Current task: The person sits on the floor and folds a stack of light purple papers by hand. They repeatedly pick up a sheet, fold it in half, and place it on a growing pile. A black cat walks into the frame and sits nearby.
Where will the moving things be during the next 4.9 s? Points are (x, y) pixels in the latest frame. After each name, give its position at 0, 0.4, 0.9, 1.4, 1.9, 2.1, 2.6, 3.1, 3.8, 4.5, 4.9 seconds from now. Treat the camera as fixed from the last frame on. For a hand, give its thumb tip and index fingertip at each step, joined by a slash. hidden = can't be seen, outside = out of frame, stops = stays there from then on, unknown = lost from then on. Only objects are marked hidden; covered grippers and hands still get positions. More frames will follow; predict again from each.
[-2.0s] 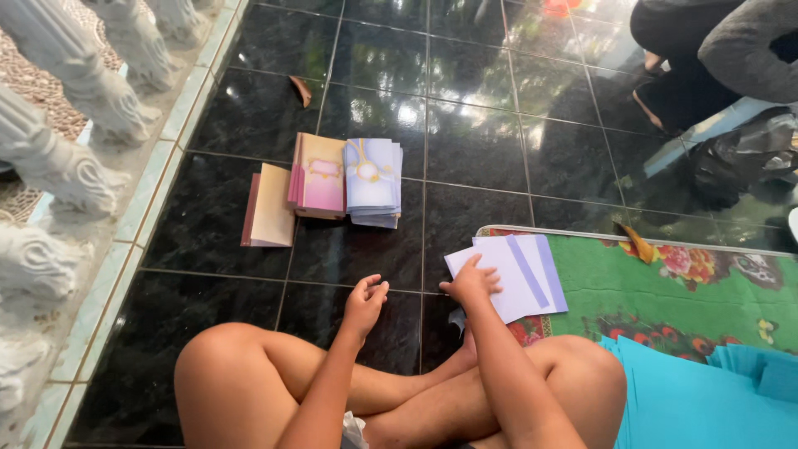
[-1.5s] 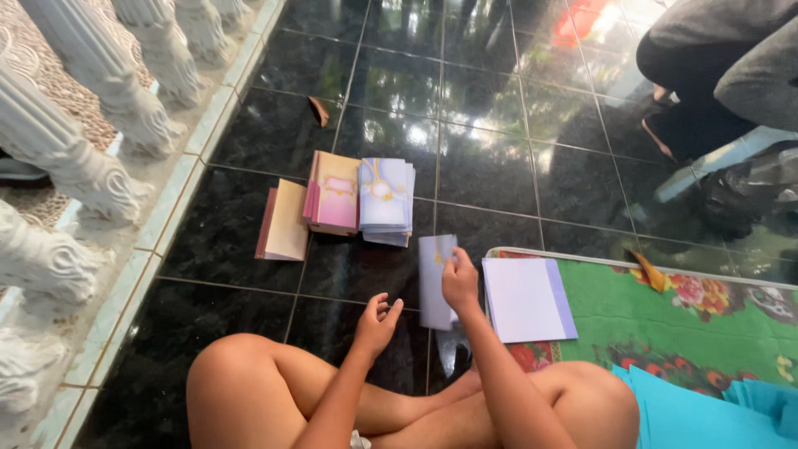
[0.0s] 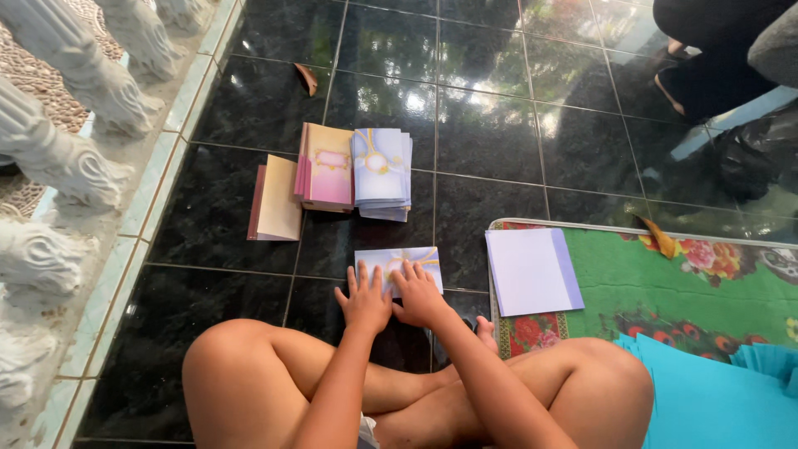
light purple patterned paper sheet: (398, 271) (395, 273) (399, 275) (397, 239) (386, 181) (389, 175) (377, 162) stops
light purple patterned paper sheet: (535, 271) (535, 271) (535, 271) (535, 271) (535, 271) (535, 271) (535, 271) (512, 277) (414, 270) (411, 264) (406, 269)
left hand: (390, 289)/(378, 269) (385, 298)/(377, 272) (381, 282)/(369, 255) (371, 261)/(372, 254) (344, 251)/(341, 247) (358, 253)/(345, 247) (370, 255)/(356, 248) (395, 274)/(384, 263) (385, 255)/(397, 255) (392, 277)/(399, 282) (373, 266)/(362, 250)
right hand: (391, 307)/(394, 276) (392, 272)/(401, 247) (411, 268)/(432, 245) (416, 245)/(431, 244) (396, 221)/(401, 215) (398, 198)/(411, 198) (405, 193)/(412, 197) (463, 262)/(489, 264) (408, 250)/(397, 257) (460, 227)/(441, 239) (430, 281)/(429, 262)

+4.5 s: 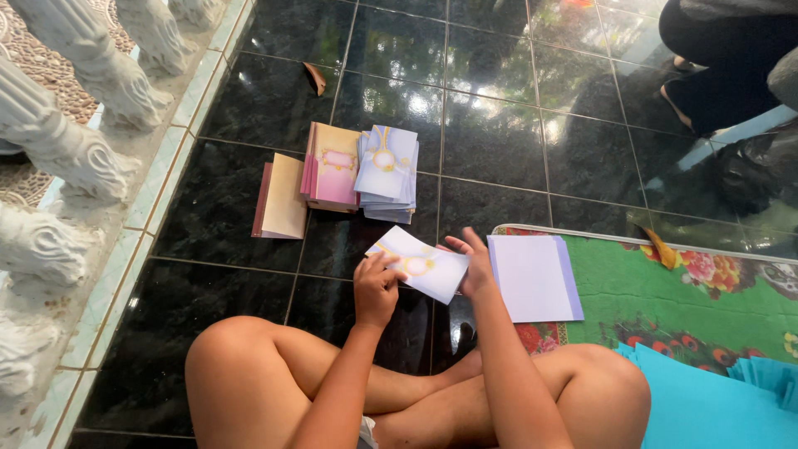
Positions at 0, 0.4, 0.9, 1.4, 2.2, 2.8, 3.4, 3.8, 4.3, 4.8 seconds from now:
light purple patterned paper sheet: (418, 264) (412, 269) (416, 267) (414, 271) (419, 262) (399, 251) (402, 258) (405, 265) (414, 251) (397, 257)
left hand: (398, 276)/(405, 281) (379, 265)/(368, 249) (384, 277)/(379, 276) (386, 288)/(377, 261) (416, 311)/(407, 279) (399, 307)/(392, 277) (410, 305)/(409, 286) (412, 304)/(406, 282) (395, 271)/(379, 275) (384, 257)/(387, 263)
right hand: (467, 229)/(447, 241) (435, 282)/(434, 263) (388, 280)/(386, 272) (441, 290)/(445, 289) (446, 277)/(455, 261) (420, 278)/(436, 257) (424, 271)/(440, 273) (439, 273)/(446, 263) (443, 264)/(449, 247) (431, 278)/(429, 261)

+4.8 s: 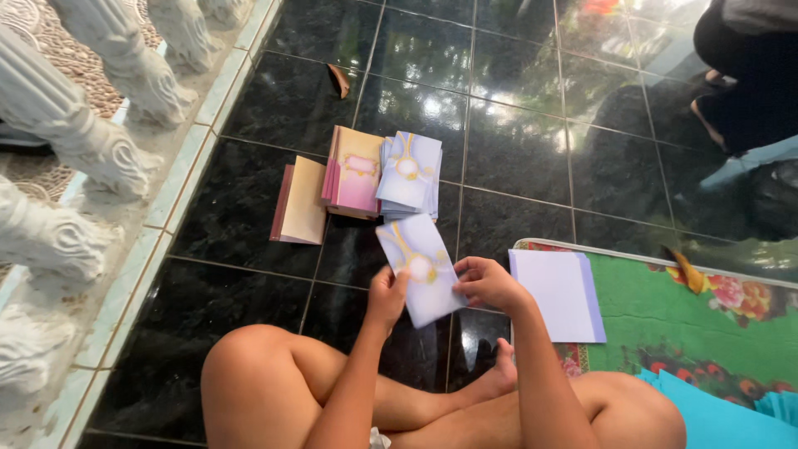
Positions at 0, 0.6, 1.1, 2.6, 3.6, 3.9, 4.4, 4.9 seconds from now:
light purple patterned paper sheet: (421, 269) (417, 170) stops
light purple patterned paper sheet: (559, 296) (559, 296) (559, 296) (435, 270) (425, 299) (437, 300) (438, 303) (432, 271)
left hand: (409, 268)/(411, 274) (393, 242)/(400, 242) (406, 254)/(406, 252) (414, 282)/(410, 269) (394, 302)/(383, 273) (424, 307)/(423, 273) (416, 316)/(405, 282) (408, 288)/(402, 279)
right hand: (455, 292)/(453, 274) (433, 194)/(440, 185) (460, 199)/(478, 196) (448, 261)/(456, 247) (439, 296)/(456, 269) (446, 293)/(468, 272) (447, 296)/(469, 276) (470, 263)/(484, 266)

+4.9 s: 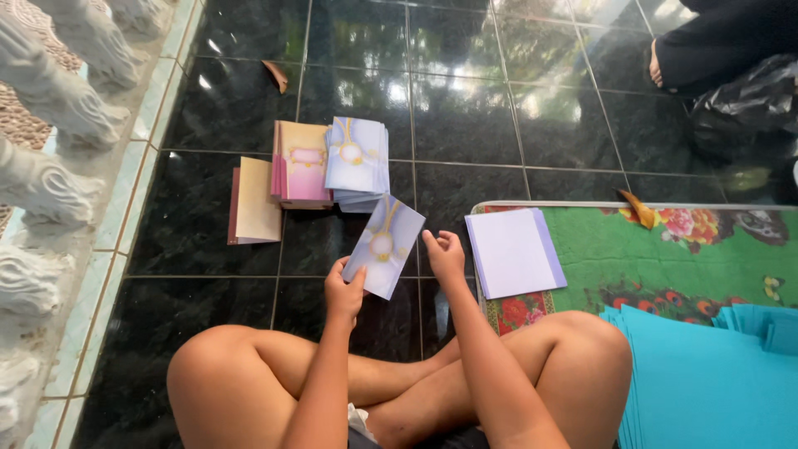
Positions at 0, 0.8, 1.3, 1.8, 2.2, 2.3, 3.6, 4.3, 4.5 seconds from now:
light purple patterned paper sheet: (383, 246) (370, 179) (360, 158) stops
light purple patterned paper sheet: (516, 252) (516, 252) (516, 252) (516, 252) (505, 252) (501, 250) (386, 250) (398, 255) (396, 256)
left hand: (364, 266)/(358, 259) (329, 247)/(331, 247) (343, 242)/(348, 244) (343, 245)/(349, 248) (348, 254)/(351, 256) (348, 255)/(350, 257) (385, 263)/(380, 254) (387, 285)/(372, 260) (386, 294)/(374, 259)
right hand: (422, 233)/(438, 234) (371, 217)/(379, 211) (364, 188)/(386, 187) (390, 203)/(405, 194) (459, 247)/(496, 238) (458, 246)/(491, 236) (394, 253)/(400, 228) (386, 267)/(393, 253) (357, 277)/(365, 247)

